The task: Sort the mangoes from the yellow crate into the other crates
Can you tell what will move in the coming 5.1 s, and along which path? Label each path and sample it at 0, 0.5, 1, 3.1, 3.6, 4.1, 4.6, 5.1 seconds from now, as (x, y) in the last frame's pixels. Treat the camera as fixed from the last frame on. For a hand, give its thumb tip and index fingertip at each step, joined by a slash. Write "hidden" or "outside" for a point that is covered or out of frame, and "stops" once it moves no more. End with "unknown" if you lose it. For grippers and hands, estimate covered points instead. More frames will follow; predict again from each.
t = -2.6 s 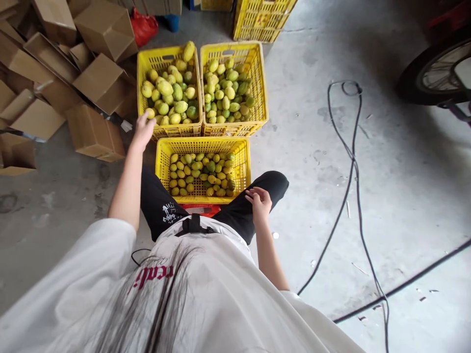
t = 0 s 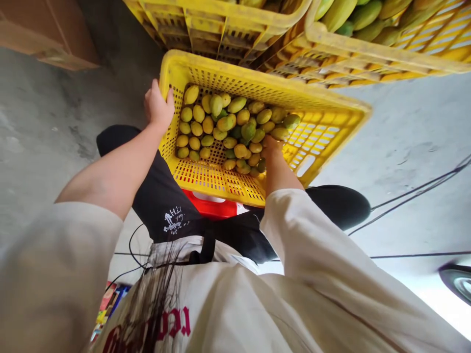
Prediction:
green mango: hidden hidden hidden hidden hidden hidden (207, 147) (233, 162)

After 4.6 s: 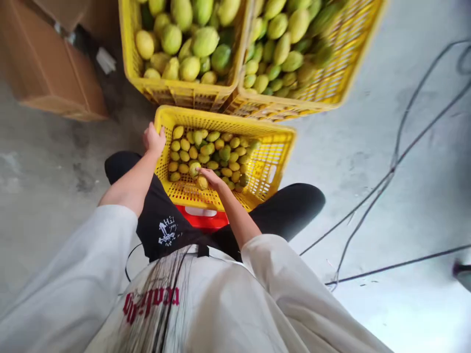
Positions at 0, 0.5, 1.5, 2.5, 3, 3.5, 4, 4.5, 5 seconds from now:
yellow mango: (202, 182) (199, 185) (191, 192) (192, 198) (192, 193) (191, 199) (196, 195) (191, 189) (194, 192)
green mango: (195, 170) (214, 174) (227, 196) (227, 202) (229, 193) (229, 196) (231, 193) (228, 196) (230, 189)
right hand: (191, 168)/(196, 172) (210, 177)/(213, 167) (235, 193)/(232, 187) (226, 193)/(227, 187) (237, 193)/(233, 185) (231, 188)/(231, 185) (233, 188)/(232, 184) (228, 187)/(228, 185) (233, 185)/(231, 180)

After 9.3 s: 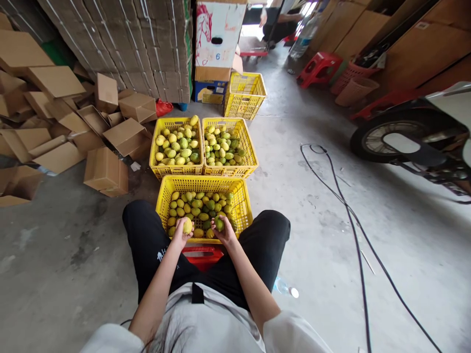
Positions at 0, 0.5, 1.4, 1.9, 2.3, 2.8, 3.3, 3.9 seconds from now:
green mango: (219, 223) (214, 223) (213, 224) (214, 227) (210, 227) (216, 228) stops
right hand: (216, 215)/(219, 217) (216, 217)/(215, 216) (214, 217)/(214, 215) (209, 220)/(212, 218) (208, 220)/(209, 217) (211, 220)/(216, 220) stops

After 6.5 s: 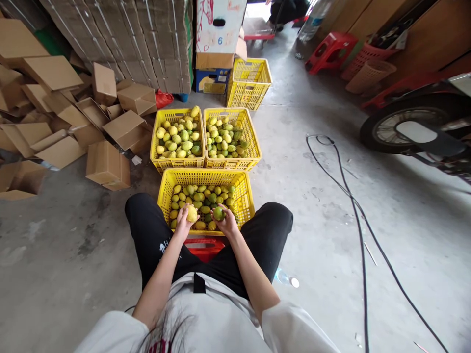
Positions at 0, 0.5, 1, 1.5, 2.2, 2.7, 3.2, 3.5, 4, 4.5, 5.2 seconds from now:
yellow mango: (191, 214) (194, 220) (195, 219) (193, 221) (193, 215) (194, 218) (191, 212) (194, 220) (197, 225) (192, 218) (195, 222)
left hand: (191, 206)/(188, 205) (202, 216)/(196, 212) (196, 208)/(196, 208) (202, 216)/(195, 213) (197, 211)/(191, 205) (201, 213)/(194, 209) (193, 207)/(188, 209) (195, 208)/(193, 213) (199, 211)/(198, 217) (188, 206)/(190, 209) (198, 212)/(195, 213)
right hand: (218, 207)/(219, 204) (208, 216)/(212, 210) unknown

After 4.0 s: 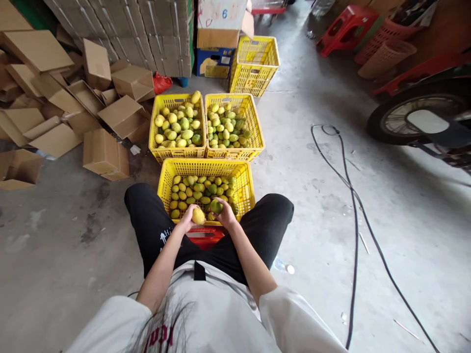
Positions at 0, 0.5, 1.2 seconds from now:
left hand: (199, 202)/(198, 208) (189, 197)/(191, 200) (198, 203)/(195, 203)

